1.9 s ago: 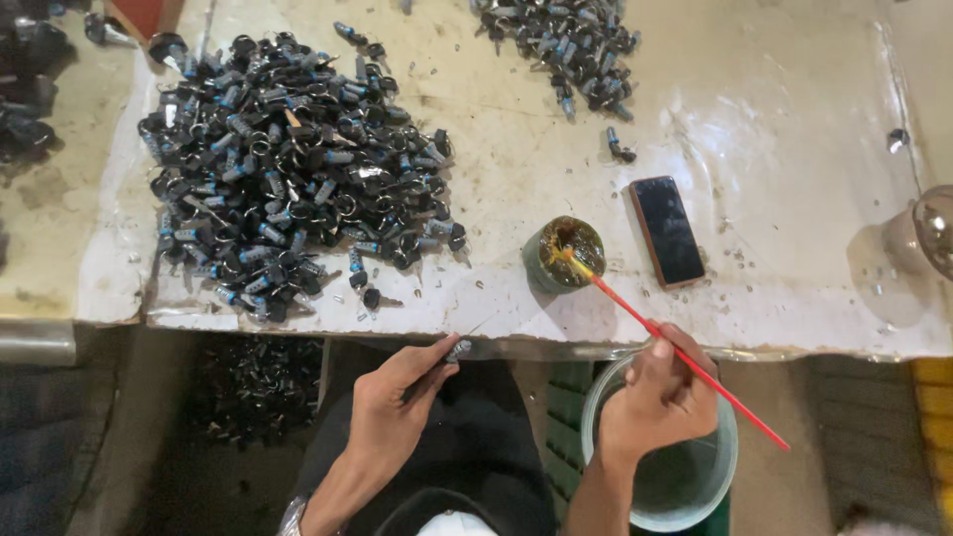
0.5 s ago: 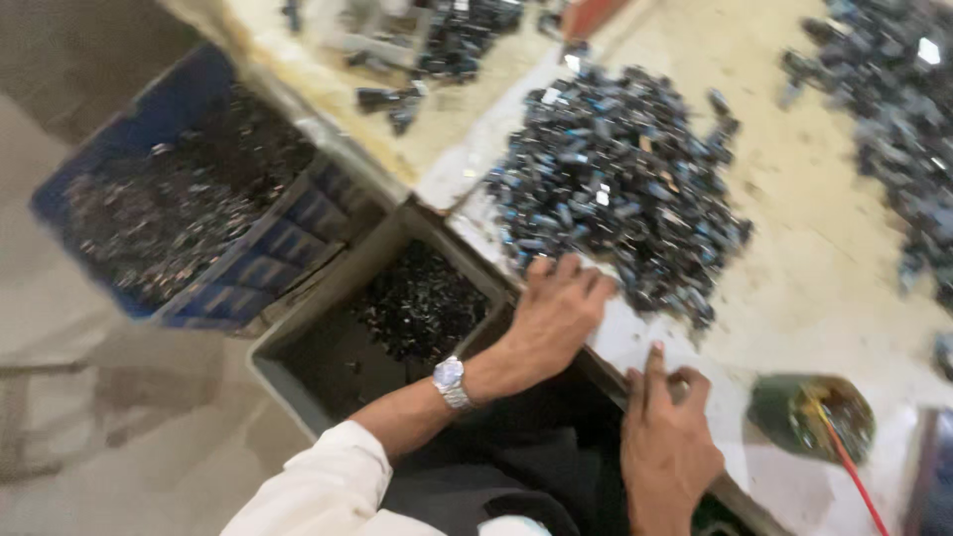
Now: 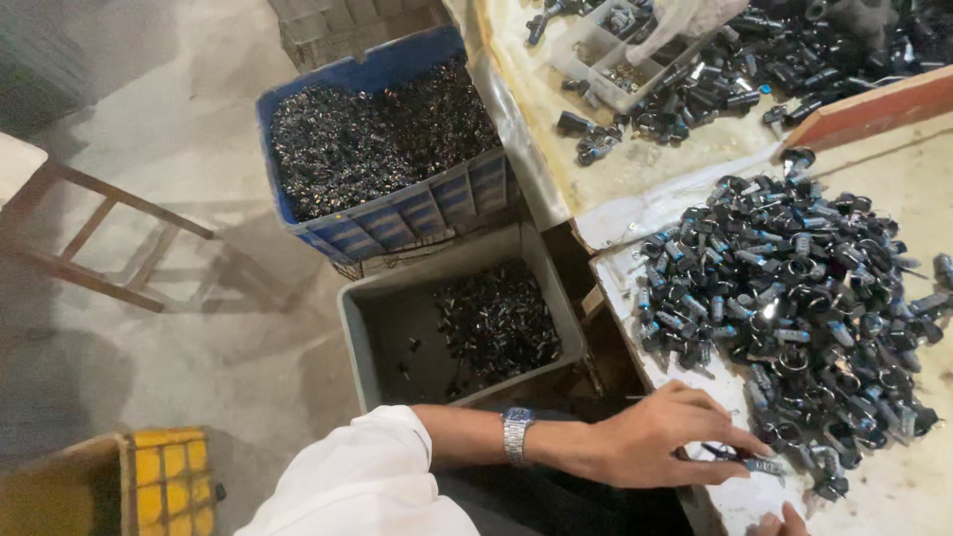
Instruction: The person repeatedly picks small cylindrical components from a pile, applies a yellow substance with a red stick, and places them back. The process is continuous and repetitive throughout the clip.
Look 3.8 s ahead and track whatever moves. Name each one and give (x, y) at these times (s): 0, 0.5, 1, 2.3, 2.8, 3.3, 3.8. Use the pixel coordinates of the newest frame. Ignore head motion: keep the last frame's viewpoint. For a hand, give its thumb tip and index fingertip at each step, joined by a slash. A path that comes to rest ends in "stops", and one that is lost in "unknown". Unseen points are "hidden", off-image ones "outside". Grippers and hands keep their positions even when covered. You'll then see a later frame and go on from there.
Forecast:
lock cylinder with key: (759, 465) (724, 512) (719, 514) outside outside (654, 429) hidden
left hand: (733, 479)/(756, 455) (710, 527)/(740, 503) (699, 523)/(734, 503) outside outside (640, 435)/(670, 427) (741, 432)/(768, 423)
right hand: (772, 480)/(787, 484) outside/(772, 526) outside outside outside outside outside

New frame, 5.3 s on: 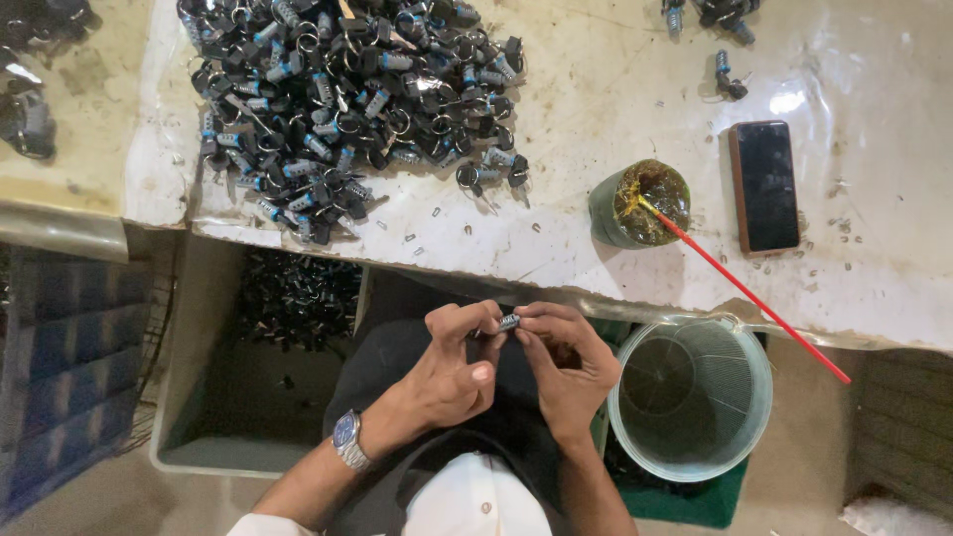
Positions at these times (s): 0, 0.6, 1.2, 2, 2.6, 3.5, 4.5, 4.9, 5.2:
red-handled brush: (744, 292) (744, 292) (744, 292) (744, 292) (749, 302) (775, 321) (755, 293) stops
lock cylinder with key: (506, 322) (501, 304) (494, 311) (513, 317) (503, 293) (428, 284) hidden hidden hidden
lock cylinder with key: hidden hidden hidden hidden hidden hidden (431, 208) (440, 253) (444, 272)
left hand: (490, 337)/(488, 369) (496, 312)/(495, 286) (498, 326)/(504, 302) (509, 330)/(507, 308) (494, 310)/(498, 279) (430, 297)/(421, 273) (437, 234)/(436, 195) (450, 252)/(433, 243) (456, 268)/(436, 260)
right hand: (522, 332)/(530, 321) (527, 323)/(536, 317) (497, 336)/(503, 323) (524, 323)/(536, 317) (720, 278)/(733, 262) (747, 301)/(753, 284) (510, 239)/(518, 200) (519, 210)/(531, 177) (489, 227)/(495, 216)

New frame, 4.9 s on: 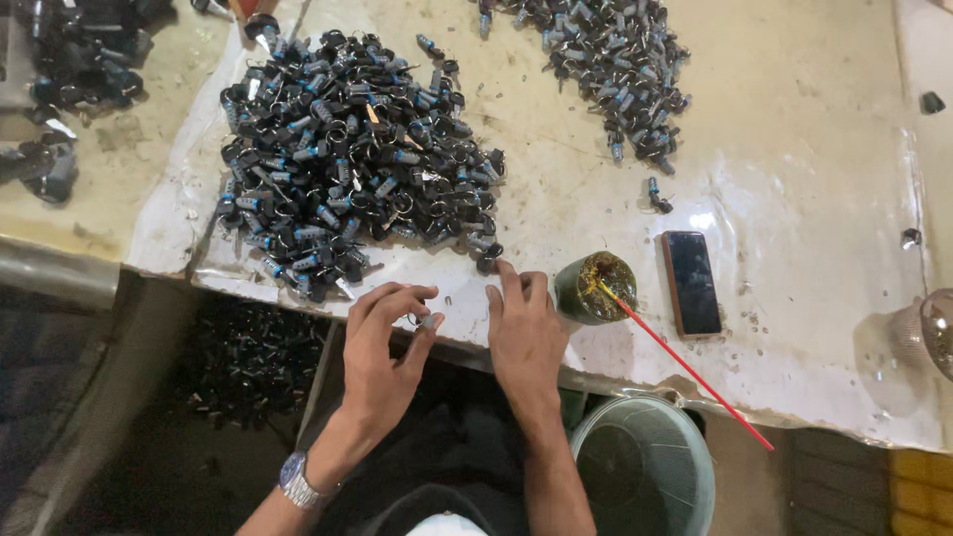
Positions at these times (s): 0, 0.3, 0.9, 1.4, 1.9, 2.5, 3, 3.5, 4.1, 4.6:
red-handled brush: (686, 366) (686, 366) (686, 366) (686, 366) (686, 366) (686, 366) (680, 386) (698, 394) (673, 356) (673, 356)
lock cylinder with key: (426, 320) (429, 337) (400, 332) (442, 333) (470, 358) (491, 375) (482, 358) (446, 356) hidden hidden
left hand: (434, 321)/(421, 311) (439, 334)/(424, 325) (403, 336)/(407, 319) (439, 349)/(444, 319) (467, 373)/(459, 342) (482, 389)/(482, 365) (482, 374)/(479, 345) (440, 371)/(433, 344) (457, 268)/(454, 248) (433, 330)/(443, 307)
right hand: (492, 290)/(503, 263) (467, 302)/(472, 293) (506, 297)/(514, 286) (502, 322)/(504, 317) (487, 365)/(494, 350) (502, 377)/(516, 368) (666, 386)/(658, 376) (674, 373)/(673, 365) (474, 357)/(485, 321) (507, 356)/(509, 345)

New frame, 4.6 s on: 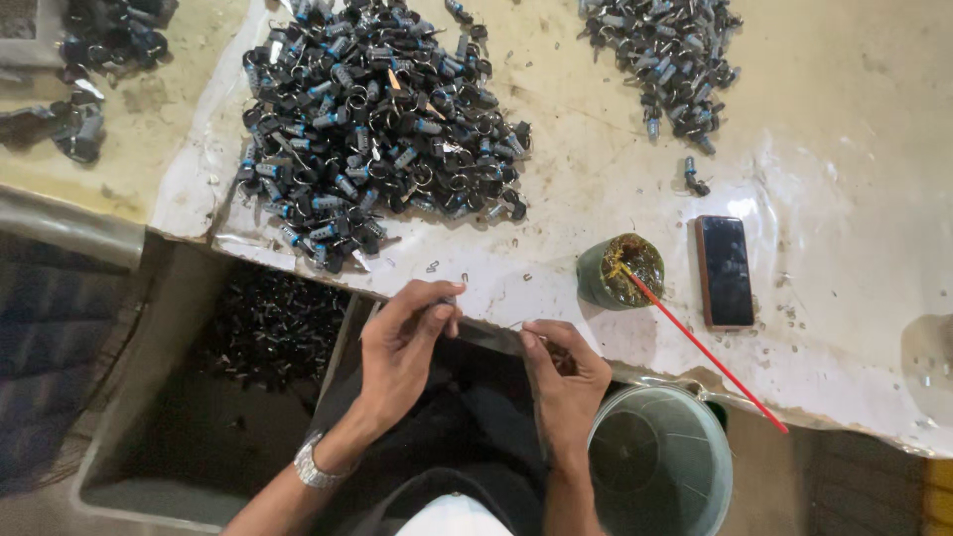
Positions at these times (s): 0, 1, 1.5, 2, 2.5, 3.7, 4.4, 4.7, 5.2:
red-handled brush: (704, 348) (704, 348) (659, 380) (735, 394) (632, 303) stops
lock cylinder with key: (445, 302) (508, 354) (497, 339) (444, 333) hidden hidden hidden hidden hidden
left hand: (452, 307)/(463, 285) (500, 372)/(500, 340) (497, 356)/(494, 328) (435, 347)/(427, 322) (375, 229)/(312, 170) (448, 233)/(457, 218) (402, 213)/(401, 190) (312, 165)/(311, 140) outside
right hand: (527, 338)/(529, 326) (627, 336)/(635, 330) (670, 385)/(668, 376) (709, 368)/(712, 361) (590, 353)/(596, 344) (559, 406)/(573, 395) (483, 285)/(485, 271) (480, 284)/(481, 266) (488, 285)/(489, 269)

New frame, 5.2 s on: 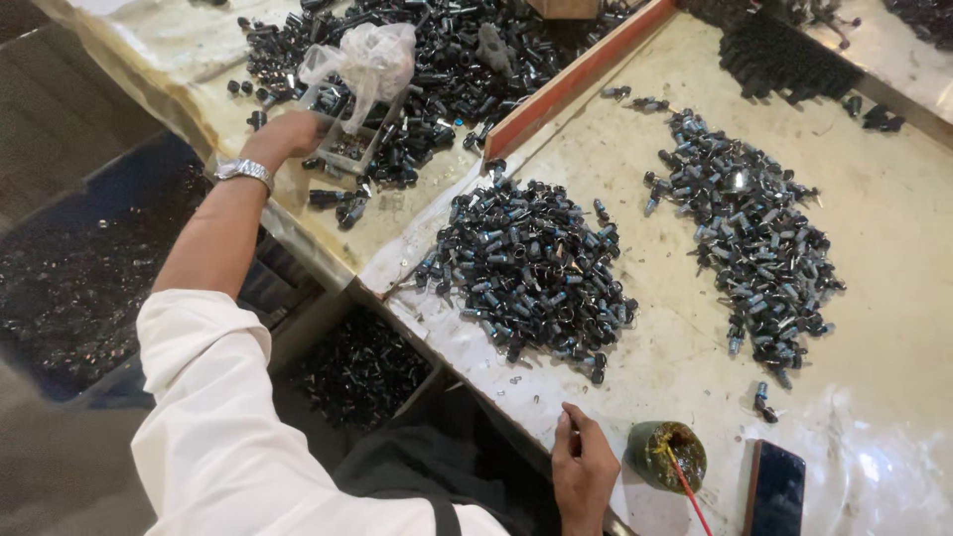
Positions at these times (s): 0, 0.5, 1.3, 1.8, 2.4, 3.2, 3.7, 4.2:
pinch of tiny metal clips: hidden hidden (444, 202) (593, 421) (580, 423) stops
left hand: (346, 129)/(348, 121) (339, 116)/(338, 114) (457, 198)/(462, 191) (590, 421)/(598, 415) (568, 420)/(571, 412) (495, 359)/(504, 343) (490, 331)/(488, 316) (531, 382)/(543, 359)
right hand: (564, 416)/(570, 404) (568, 413)/(574, 402) (559, 425)/(562, 411) (585, 512)/(591, 499) (590, 494)/(597, 483) (555, 486)/(563, 472) (579, 486)/(587, 473) (591, 455)/(587, 441)

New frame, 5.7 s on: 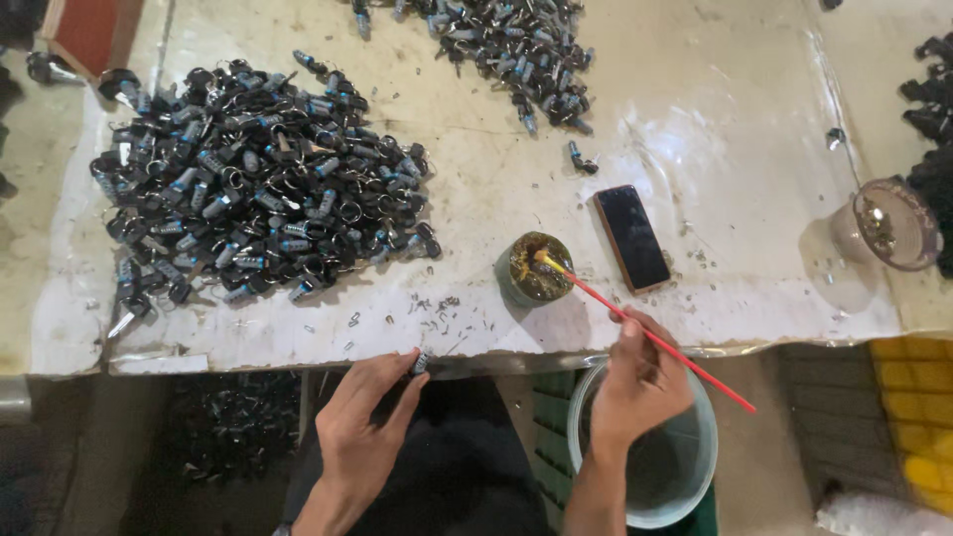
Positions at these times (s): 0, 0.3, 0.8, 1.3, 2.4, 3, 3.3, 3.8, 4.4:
red-handled brush: (649, 333) (568, 357) (625, 355) (611, 325) (611, 325) (614, 325) (605, 348) (612, 350) (614, 322)
lock cylinder with key: hidden hidden hidden hidden (454, 386) (438, 381) (427, 368) (420, 369) hidden
left hand: (418, 376)/(406, 349) (434, 368)/(422, 340) (403, 380)/(385, 358) (300, 310)/(277, 292) (451, 409)/(443, 374) (441, 400)/(429, 367) (431, 384)/(419, 356) (415, 386)/(401, 358) (296, 289)/(290, 254)
right hand: (631, 326)/(631, 313) (596, 356)/(585, 351) (635, 350)/(624, 344) (515, 354)/(515, 344) (470, 385)/(476, 374) (609, 328)/(612, 316) (630, 352)/(618, 347) (631, 353)/(624, 351) (503, 363)/(504, 350)

